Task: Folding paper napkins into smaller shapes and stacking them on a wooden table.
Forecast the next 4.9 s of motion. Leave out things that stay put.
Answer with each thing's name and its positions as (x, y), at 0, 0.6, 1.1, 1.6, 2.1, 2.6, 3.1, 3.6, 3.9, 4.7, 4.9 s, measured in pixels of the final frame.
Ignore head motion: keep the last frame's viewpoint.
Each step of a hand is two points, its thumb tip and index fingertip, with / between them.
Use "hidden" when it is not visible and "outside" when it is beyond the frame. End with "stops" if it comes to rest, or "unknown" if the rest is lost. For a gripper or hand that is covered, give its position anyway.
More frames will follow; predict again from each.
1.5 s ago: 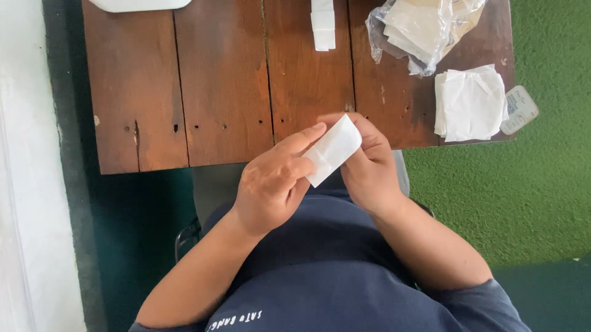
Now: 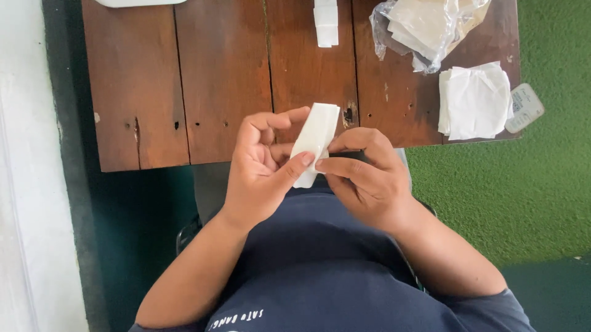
white paper napkin: (315, 145) (299, 153) (296, 158) (292, 158) (304, 154) (323, 137) outside (322, 12) (321, 14) (327, 4) (325, 3)
left hand: (310, 157)/(290, 127) (312, 158)/(290, 120) (314, 153)/(283, 119) (313, 154)/(282, 125) (314, 155)/(308, 141) (307, 131)/(299, 128) (242, 93)/(241, 93) (244, 97)/(244, 98) (295, 88)/(284, 55) (321, 80)/(309, 17) (324, 66)/(303, 4)
right hand: (326, 160)/(317, 164) (326, 154)/(332, 151) (316, 162)/(319, 164) (322, 167)/(322, 163) (321, 159)/(325, 145) (323, 145)/(330, 140) (345, 17)/outside (319, 27)/(337, 10) (324, 33)/(335, 21) (335, 34)/(337, 35) (340, 27)/(337, 28)

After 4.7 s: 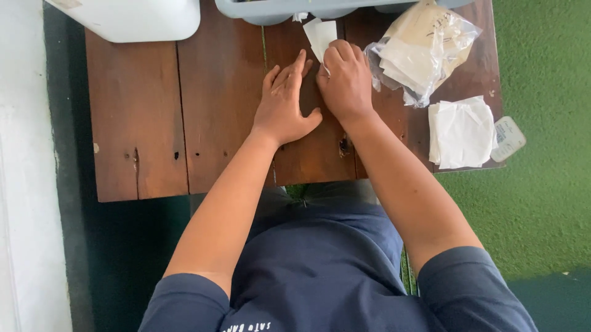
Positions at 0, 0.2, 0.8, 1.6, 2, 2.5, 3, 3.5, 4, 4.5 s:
white paper napkin: (464, 133) (464, 133) (464, 133) (464, 133) (467, 127) (467, 128) (465, 127) (371, 149) (297, 124) (287, 126)
left hand: (317, 110)/(306, 53) (320, 96)/(300, 40) (313, 76)/(310, 27) (311, 77)/(298, 25) (300, 109)/(283, 61) (292, 130)/(272, 77) (293, 130)/(272, 78) (336, 170)/(323, 102) (299, 136)/(281, 127) (291, 139)/(270, 128)
right hand: (330, 66)/(331, 68) (335, 60)/(332, 61) (308, 87)/(315, 40) (402, 123)/(407, 118) (444, 145)/(445, 147) (448, 146)/(449, 148) (456, 143)/(454, 146) (417, 154)/(410, 155) (309, 159)/(315, 149) (312, 155)/(310, 156)

